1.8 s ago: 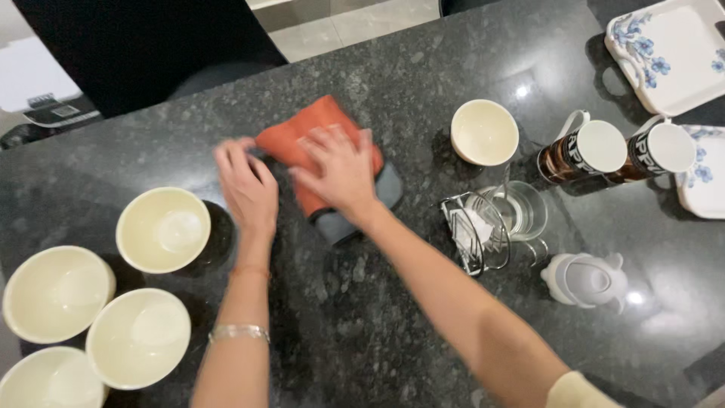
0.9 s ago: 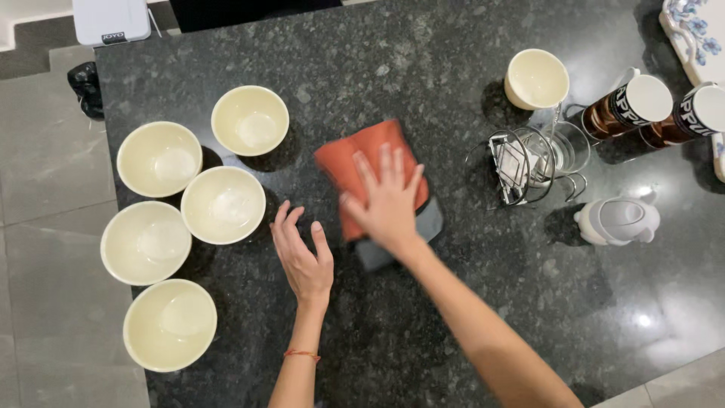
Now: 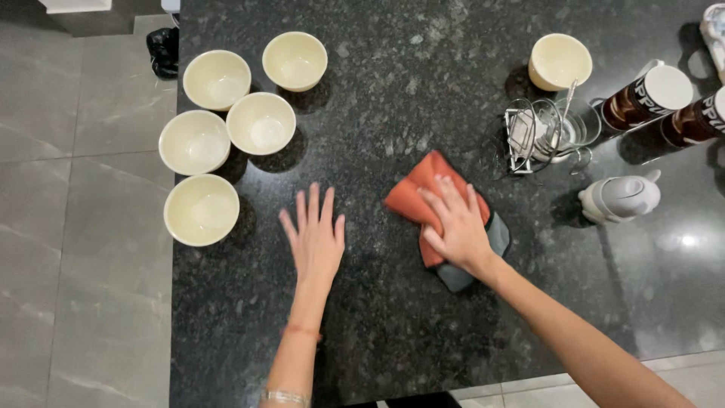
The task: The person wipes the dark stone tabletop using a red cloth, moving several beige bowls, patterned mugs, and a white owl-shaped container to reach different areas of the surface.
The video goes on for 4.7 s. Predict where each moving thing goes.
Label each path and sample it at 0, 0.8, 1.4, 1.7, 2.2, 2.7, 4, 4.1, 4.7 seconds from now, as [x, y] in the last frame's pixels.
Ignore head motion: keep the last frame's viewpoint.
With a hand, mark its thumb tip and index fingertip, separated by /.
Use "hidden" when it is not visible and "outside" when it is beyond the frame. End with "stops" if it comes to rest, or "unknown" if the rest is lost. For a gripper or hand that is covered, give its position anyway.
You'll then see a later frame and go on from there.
red and grey cloth: [447, 220] [408, 221] [344, 249] [481, 262] [353, 326] [495, 299] [467, 306] [480, 252] [459, 271]
left hand: [341, 219]/[330, 192] [312, 246]/[303, 226] [348, 258]/[342, 234] [322, 270]/[305, 241] [308, 265]/[289, 237] [350, 295]/[309, 254] [380, 226]/[352, 200] [380, 227]/[353, 201] [362, 231]/[354, 206]
right hand: [422, 234]/[420, 193] [373, 224]/[381, 185] [313, 260]/[299, 226] [444, 250]/[464, 218] [305, 338]/[315, 294] [454, 277]/[483, 245] [447, 346]/[425, 302] [445, 281]/[441, 234] [429, 293]/[416, 250]

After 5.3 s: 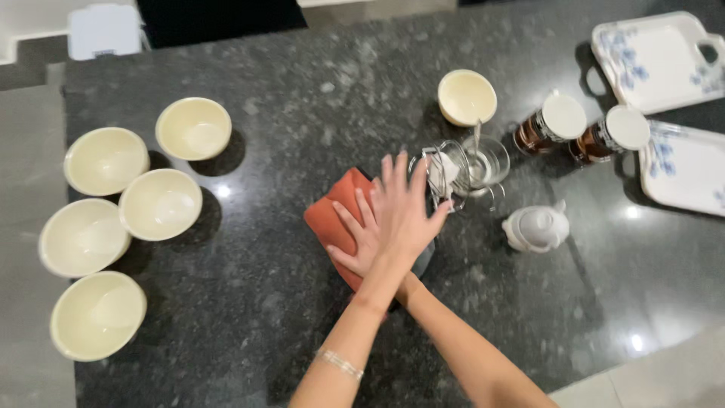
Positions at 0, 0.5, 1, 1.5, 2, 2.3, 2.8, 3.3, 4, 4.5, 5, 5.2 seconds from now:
red and grey cloth: [360, 230] [358, 228] [403, 275] [414, 272] [353, 295] [379, 238] [347, 288] [335, 227] [321, 205] [402, 253] [309, 262] [297, 254]
wire napkin holder: [444, 173] [407, 158] [328, 167] [248, 252] [195, 283] [183, 274] [180, 289] stops
left hand: [448, 203]/[423, 158] [431, 177]/[422, 139] [346, 180]/[331, 140] [262, 256]/[243, 235] [205, 292]/[190, 267] [198, 285]/[183, 259] [284, 220]/[255, 198] [284, 228]/[266, 206] [282, 230]/[254, 209] [268, 285]/[228, 273] [264, 292]/[231, 276] [266, 293]/[228, 276]
right hand: [329, 248]/[337, 202] [324, 249]/[332, 201] [369, 294]/[367, 247] [377, 286]/[380, 241] [313, 310]/[318, 262] [340, 246]/[348, 203] [314, 311]/[302, 266] [302, 242]/[301, 198] [295, 212]/[288, 173] [378, 261]/[367, 224] [274, 273]/[272, 230] [275, 273]/[253, 239]

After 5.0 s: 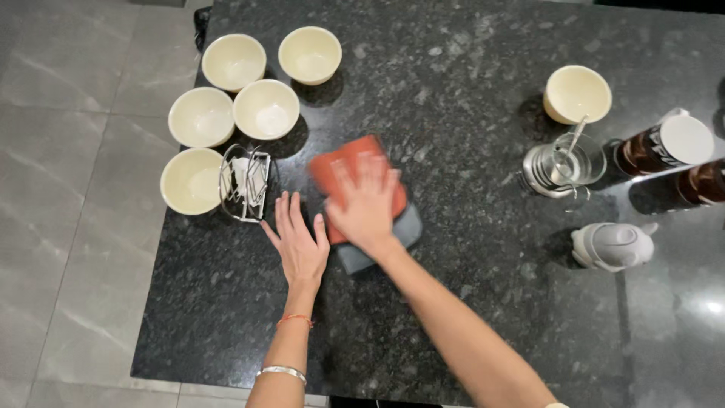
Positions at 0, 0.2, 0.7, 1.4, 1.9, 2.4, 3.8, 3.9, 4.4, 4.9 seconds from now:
red and grey cloth: [365, 202] [357, 191] [375, 152] [494, 273] [352, 347] [320, 301] [478, 333] [474, 334] [466, 221] [508, 271]
left hand: [319, 216]/[294, 194] [321, 217]/[293, 192] [345, 221]/[307, 194] [318, 292]/[299, 263] [291, 305]/[282, 277] [275, 281]/[252, 253] [378, 253]/[368, 227] [386, 241]/[368, 213] [383, 236]/[363, 209] [453, 242]/[462, 231]
right hand: [331, 203]/[341, 162] [333, 202]/[322, 165] [342, 153]/[350, 114] [455, 264]/[491, 237] [319, 370]/[333, 324] [292, 297]/[299, 255] [444, 325]/[459, 283] [449, 333]/[453, 287] [433, 222]/[449, 179] [482, 270]/[484, 226]

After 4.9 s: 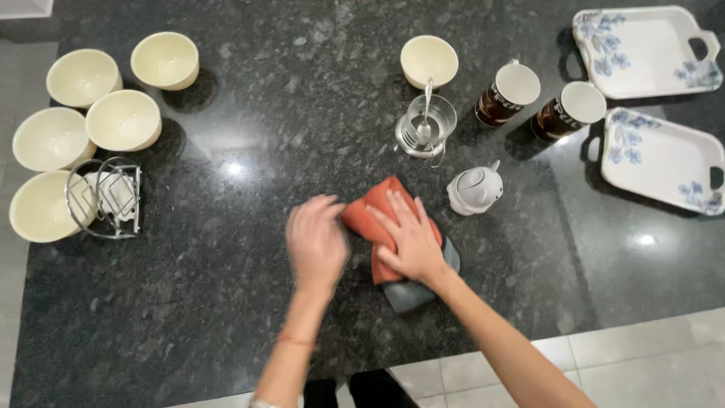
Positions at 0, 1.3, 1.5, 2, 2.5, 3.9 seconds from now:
red and grey cloth: [399, 241] [373, 194] [377, 189] [334, 211] [245, 287] [326, 322]
white and grey animal-shaped container: [475, 189] [239, 197] [217, 211] [122, 257] [98, 254] [77, 262]
left hand: [333, 221]/[337, 208] [252, 201]/[208, 169] [233, 217]/[188, 182] [130, 277]/[110, 231] [124, 256]/[89, 237] [234, 309]/[196, 279]
right hand: [377, 245]/[370, 202] [346, 197]/[348, 156] [349, 193]/[352, 152] [311, 212]/[314, 173] [224, 296]/[211, 256] [293, 314]/[320, 278]

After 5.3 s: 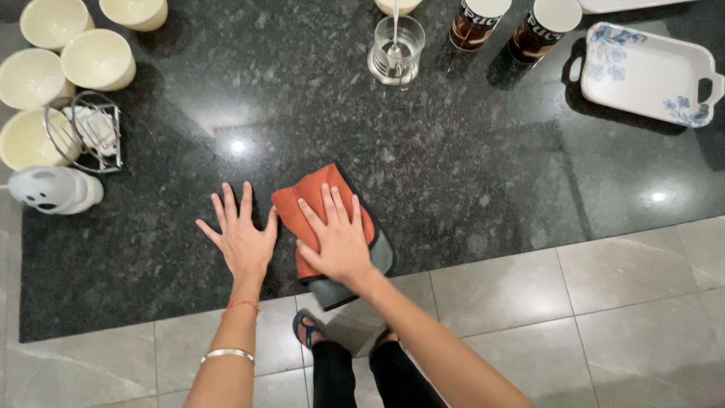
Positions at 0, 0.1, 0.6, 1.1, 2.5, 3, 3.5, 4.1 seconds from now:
red and grey cloth: [332, 232] [357, 223] [430, 191] [305, 165] [255, 165] [328, 138] [305, 154] [320, 141]
left hand: [275, 209]/[245, 182] [277, 206]/[245, 182] [277, 205]/[244, 181] [229, 203]/[221, 187] [209, 116]/[204, 100] [221, 110]/[187, 80] [220, 130]/[198, 109] [210, 120]/[186, 111]
right hand: [298, 243]/[302, 197] [329, 232]/[332, 189] [394, 185]/[427, 149] [287, 179]/[269, 138] [225, 180]/[223, 140] [294, 140]/[302, 95] [282, 174]/[258, 131] [292, 154]/[275, 110]

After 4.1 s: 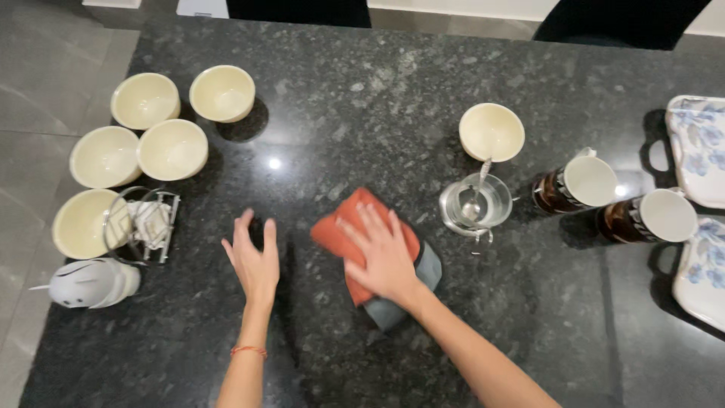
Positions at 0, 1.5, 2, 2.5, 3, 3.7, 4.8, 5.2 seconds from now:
red and grey cloth: [376, 255] [380, 223] [397, 279] [313, 295] [442, 248] [524, 296] [303, 295] [428, 337]
glass with spoon on steel stand: [476, 204] [209, 225] [194, 225] [188, 225] stops
left hand: [272, 219]/[251, 205] [222, 224]/[200, 192] [205, 226]/[187, 194] [266, 235]/[257, 206] [271, 248]/[262, 218] [273, 245]/[272, 222] [262, 334]/[236, 297] [273, 314]/[245, 282]
right hand: [345, 263]/[337, 218] [337, 214]/[364, 178] [368, 266]/[381, 233] [274, 301]/[279, 250] [413, 228]/[454, 207] [499, 264]/[540, 250] [261, 302]/[277, 255] [391, 334]/[415, 292]

